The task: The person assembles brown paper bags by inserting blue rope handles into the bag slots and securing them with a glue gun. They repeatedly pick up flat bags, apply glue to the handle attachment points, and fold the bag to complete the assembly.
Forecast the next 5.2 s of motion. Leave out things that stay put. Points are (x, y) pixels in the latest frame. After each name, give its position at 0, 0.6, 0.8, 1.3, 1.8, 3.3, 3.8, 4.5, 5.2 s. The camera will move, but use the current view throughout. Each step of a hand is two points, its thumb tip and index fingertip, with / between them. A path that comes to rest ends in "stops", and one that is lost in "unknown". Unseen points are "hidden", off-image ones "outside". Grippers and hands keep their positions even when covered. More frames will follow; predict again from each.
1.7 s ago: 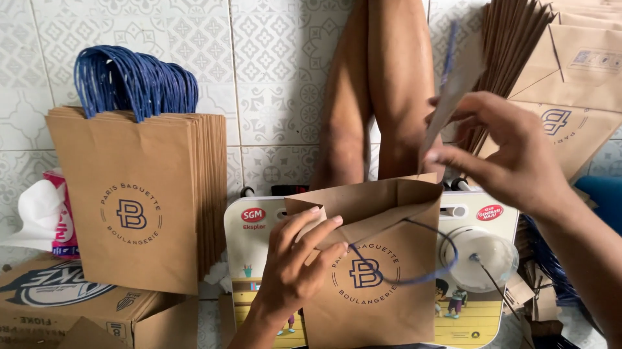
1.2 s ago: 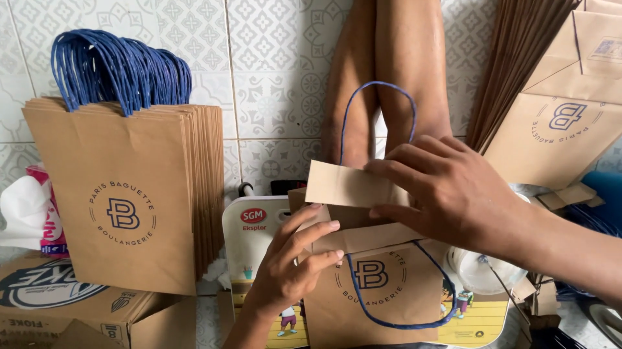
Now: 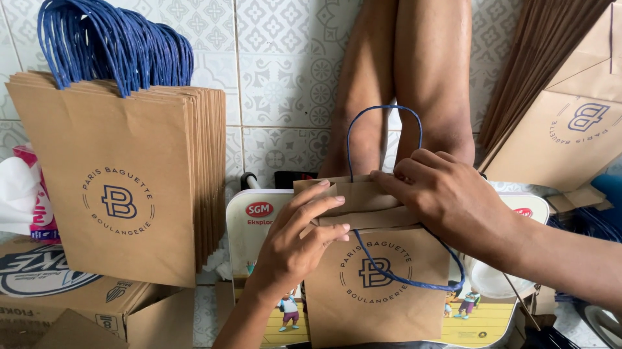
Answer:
brown paper bag with logo: (374, 268) (376, 268) (378, 267) (380, 267) (383, 265) (386, 263) stops
left hand: (341, 226)/(342, 228) (343, 218)/(341, 217) (343, 209)/(336, 207) (332, 196)/(343, 204) (338, 201)/(348, 208) (336, 199)/(344, 212) (342, 202)/(346, 210) stops
right hand: (399, 192)/(379, 179) (389, 195)/(369, 180) (397, 187)/(386, 158) (445, 201)/(424, 192) (433, 174)/(427, 175) (425, 93)/(411, 117) (423, 209)/(423, 180) (423, 211)/(422, 182) (422, 212)/(418, 187)

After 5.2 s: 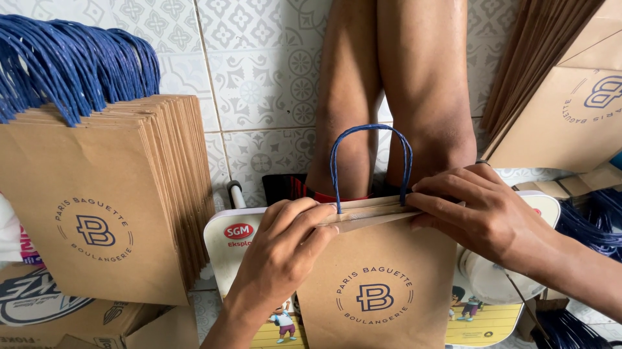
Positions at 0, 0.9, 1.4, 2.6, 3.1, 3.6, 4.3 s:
brown paper bag with logo: (374, 285) (377, 292) (381, 299) outside outside (295, 326) (292, 335)
blue rope handle with paper strip: (370, 174) (371, 176) (371, 176) (422, 304) (428, 291) (417, 290) (414, 293)
left hand: (321, 223)/(331, 229) (324, 222)/(331, 229) (332, 223)/(332, 226) outside/(355, 335) (341, 337)/(332, 320) (354, 276)/(357, 257) (373, 255)/(355, 252)
right hand: (415, 224)/(409, 198) (413, 223)/(407, 202) (412, 221)/(406, 201) (470, 324)/(465, 324) (432, 334)/(430, 317) (390, 331)/(394, 327) (366, 339)/(375, 305)

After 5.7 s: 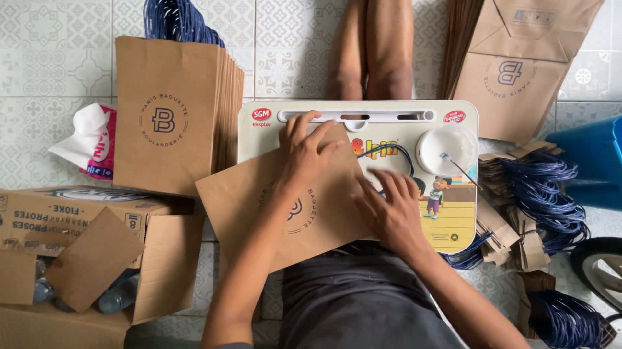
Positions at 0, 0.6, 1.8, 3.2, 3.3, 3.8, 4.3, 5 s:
brown paper bag with logo: (288, 204) (289, 201) (293, 202) (174, 118) (182, 117) (186, 115) (171, 118) (171, 118)
left hand: (340, 141)/(334, 121) (341, 142)/(337, 121) (211, 208)/(184, 181) (157, 195)/(145, 200) (154, 192)/(150, 200) (162, 179)/(153, 194) (187, 163)/(163, 158) (478, 34)/(485, 32)
right hand: (354, 194)/(357, 177) (336, 173)/(338, 150) (361, 176)/(361, 156) (192, 56)/(195, 41) (200, 59)/(213, 42) (206, 58)/(204, 37) (247, 38)/(245, 24) (526, 112)/(516, 109)

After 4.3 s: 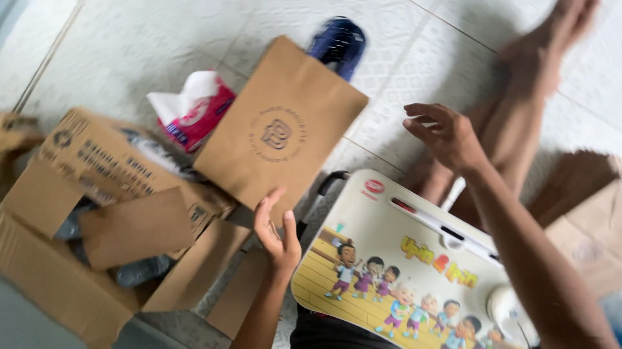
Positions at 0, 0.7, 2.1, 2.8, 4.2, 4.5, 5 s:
brown paper bag with logo: (588, 244) (588, 244) (611, 239) (426, 285) stops
left hand: (292, 209)/(275, 196) (602, 234)/(607, 235) (509, 296)/(498, 274) (397, 336)/(406, 300) (402, 327)/outside outside outside
right hand: (408, 126)/(410, 108) (595, 314)/(583, 301) outside (434, 305)/(452, 281) outside outside/(462, 348) outside

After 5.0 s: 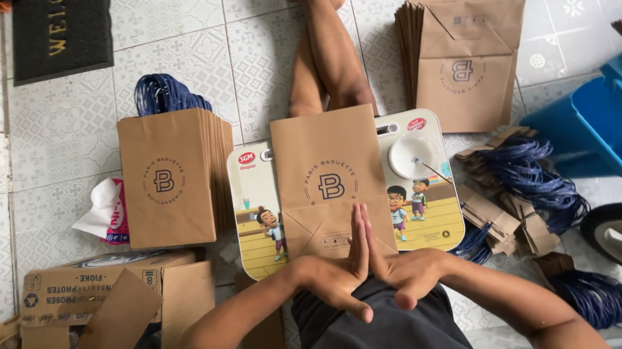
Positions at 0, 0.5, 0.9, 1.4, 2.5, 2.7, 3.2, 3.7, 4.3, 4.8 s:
blue rope handle with paper strip: hidden hidden hidden hidden (429, 244) (419, 193) (361, 143) (359, 142) (346, 138) (331, 134)
thin glue brush: (432, 171) (432, 171) (432, 171) (432, 171) (432, 171) (432, 171) (431, 172) (427, 162) (432, 149) (433, 172)
left hand: (371, 317)/(379, 238) (430, 287)/(423, 195) (473, 228)/(480, 227) (479, 229)/(487, 231) (425, 237)/(423, 229) (396, 202)/(403, 196) (349, 150)/(352, 130) (337, 137)/(359, 127) (315, 135)/(345, 130) (307, 144)/(333, 119)
right hand: (402, 304)/(358, 224) (436, 290)/(430, 197) (493, 195)/(495, 189) (479, 218)/(485, 210) (434, 233)/(434, 211) (447, 190)/(447, 168) (437, 178)/(436, 173) (442, 165)/(442, 163) (440, 149)/(442, 156) (451, 183)/(442, 185)

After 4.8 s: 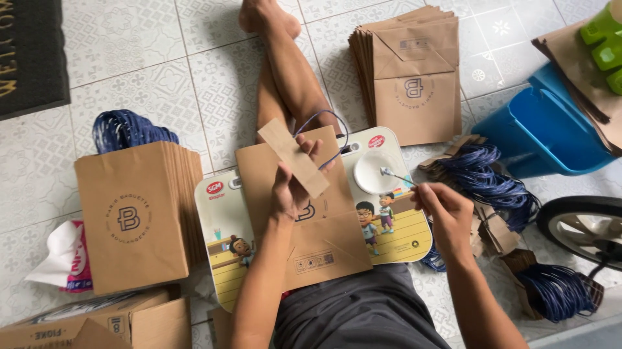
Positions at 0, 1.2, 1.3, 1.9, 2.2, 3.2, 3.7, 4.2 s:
blue rope handle with paper strip: (301, 150) (296, 163) (295, 163) (297, 164) (300, 165) (291, 168) (294, 168) (299, 168)
thin glue brush: (401, 178) (318, 187) (318, 186) (317, 186) (309, 195) (336, 176) (338, 175) (340, 173)
left hand: (278, 162)/(302, 136) (238, 186)/(287, 164) (237, 183)/(287, 165) (247, 177)/(285, 167) (256, 178)/(285, 170) (243, 173)/(278, 172) (246, 171)/(281, 170) (251, 173)/(284, 174)
right hand: (419, 187)/(411, 190) (325, 197)/(325, 193) (324, 198)/(325, 195) (323, 193)/(321, 192) (316, 202)/(312, 203) (344, 188)/(339, 186) (343, 187)/(339, 181) (345, 187)/(342, 180)

